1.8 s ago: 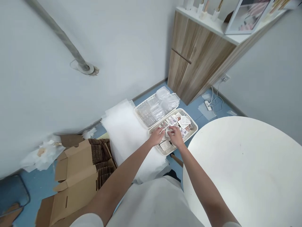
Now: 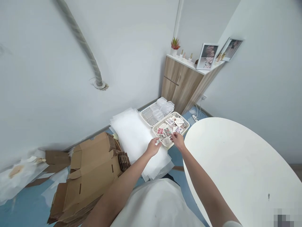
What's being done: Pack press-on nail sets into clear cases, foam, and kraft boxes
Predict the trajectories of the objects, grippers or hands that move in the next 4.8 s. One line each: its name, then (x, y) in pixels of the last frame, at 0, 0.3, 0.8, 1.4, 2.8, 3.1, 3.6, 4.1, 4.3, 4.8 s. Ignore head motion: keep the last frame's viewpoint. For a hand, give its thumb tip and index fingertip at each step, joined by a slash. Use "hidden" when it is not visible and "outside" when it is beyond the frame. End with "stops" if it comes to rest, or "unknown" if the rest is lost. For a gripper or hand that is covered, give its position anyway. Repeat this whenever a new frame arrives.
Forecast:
white card of press-on nails: (166, 141) (177, 149) (216, 184) (221, 181) (192, 154) (193, 154) (193, 149) (193, 142) stops
left hand: (161, 142)/(159, 138) (170, 148)/(170, 143) (212, 184)/(209, 185) (219, 176)/(217, 176) (189, 154)/(189, 150) (189, 157)/(192, 153) (188, 155)/(191, 150) (189, 149)/(191, 143) stops
right hand: (172, 134)/(171, 136) (185, 150)/(181, 147) (229, 188)/(226, 180) (235, 185)/(231, 181) (195, 161)/(193, 163) (195, 161)/(195, 159) (188, 158)/(191, 153) (190, 150)/(192, 146) stops

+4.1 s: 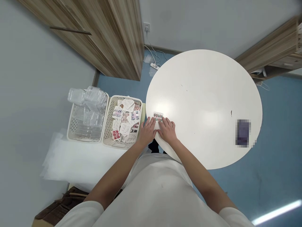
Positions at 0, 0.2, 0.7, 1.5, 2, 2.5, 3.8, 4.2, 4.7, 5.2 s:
clear hinged plastic case: hidden hidden hidden hidden hidden hidden (96, 93) (94, 94) (85, 103) (107, 158)
left hand: (157, 130)/(157, 121) (157, 130)/(157, 120) (156, 130)/(156, 121) (161, 156)/(160, 148) (134, 180)/(131, 169) (114, 179)/(110, 166) (96, 96)/(91, 90) (95, 99)/(87, 88) (77, 107)/(70, 101) (98, 162)/(102, 154)
right hand: (159, 130)/(159, 122) (159, 129)/(159, 122) (159, 130)/(159, 123) (174, 151)/(168, 146) (147, 162)/(141, 159) (127, 158)/(122, 155) (99, 94)/(102, 90) (99, 94)/(102, 90) (89, 101)/(96, 98) (115, 163)/(120, 155)

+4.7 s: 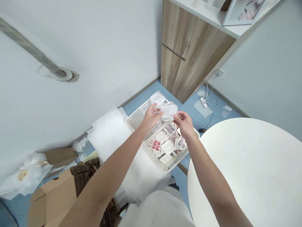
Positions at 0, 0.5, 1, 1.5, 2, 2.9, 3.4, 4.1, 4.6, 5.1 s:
clear hinged plastic case: (168, 112) (160, 177) outside outside outside outside outside outside outside outside
left hand: (163, 112)/(158, 103) (154, 173)/(156, 165) (193, 222)/(193, 212) outside outside outside outside outside outside outside
right hand: (175, 115)/(176, 114) (169, 190)/(170, 181) outside/(209, 223) outside outside outside outside outside outside outside

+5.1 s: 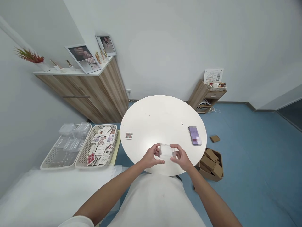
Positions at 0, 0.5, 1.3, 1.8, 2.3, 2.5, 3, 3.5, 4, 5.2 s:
clear hinged plastic case: (166, 152) (169, 147) (166, 151) (166, 150) (165, 144) stops
left hand: (165, 163)/(163, 146) (163, 156)/(162, 147) (162, 155)/(163, 155) (163, 154)/(163, 154) (165, 154)/(165, 151) (166, 152)/(165, 151) (165, 155)/(164, 151) (150, 156)/(148, 152) (128, 143)/(127, 137) (128, 142)/(127, 134)
right hand: (171, 158)/(171, 148) (174, 144)/(173, 146) (173, 156)/(172, 153) (172, 158)/(171, 152) (171, 154)/(169, 149) (171, 153)/(169, 148) (172, 153)/(170, 147) (167, 151)/(165, 149) (136, 144)/(136, 139) (133, 142)/(133, 134)

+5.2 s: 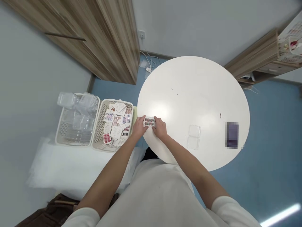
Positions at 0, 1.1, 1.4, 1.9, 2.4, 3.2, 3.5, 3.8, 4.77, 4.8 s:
white card of press-on nails: (150, 122) (195, 145) (194, 142) (194, 143) (196, 149) (210, 169) (210, 177) (210, 178) (208, 172) (209, 172)
clear hinged plastic case: (193, 137) (193, 137) (193, 137) (193, 136) (196, 143) (209, 159) (212, 166) (208, 172) (206, 169) (207, 169)
left hand: (148, 127)/(146, 117) (191, 149)/(193, 139) (190, 147)/(192, 137) (188, 147)/(190, 136) (193, 150)/(189, 141) (203, 166)/(201, 154) (206, 175)/(203, 160) (204, 172)/(202, 161) (202, 168)/(199, 157) (202, 168)/(200, 157)
right hand: (154, 128)/(154, 118) (197, 150)/(197, 140) (197, 148)/(196, 138) (197, 149)/(197, 137) (199, 155)/(199, 143) (217, 176)/(217, 160) (225, 176)/(217, 160) (225, 177)/(217, 164) (224, 182)/(213, 166) (223, 181)/(213, 166)

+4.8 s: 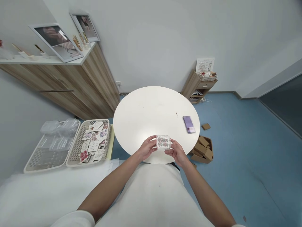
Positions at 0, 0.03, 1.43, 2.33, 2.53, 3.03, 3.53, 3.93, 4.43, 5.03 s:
white card of press-on nails: (163, 143) (163, 142) (172, 141) (158, 139) (145, 139) (123, 135) (121, 129) stops
clear hinged plastic case: (163, 143) (163, 142) (172, 140) (158, 138) (145, 139) (123, 135) (121, 129) stops
left hand: (157, 140)/(158, 137) (157, 140)/(158, 137) (170, 145)/(167, 142) (156, 145)/(152, 137) (143, 145)/(140, 138) (122, 140)/(120, 136) (120, 135)/(118, 131) (120, 135)/(117, 130) (122, 138)/(116, 133) (132, 159)/(130, 154)
right hand: (173, 143)/(169, 140) (172, 143)/(169, 140) (176, 142)/(175, 138) (163, 144)/(163, 134) (150, 145)/(150, 134) (126, 140)/(129, 134) (124, 134)/(128, 129) (124, 135)/(127, 128) (124, 141)/(128, 130) (144, 162)/(136, 154)

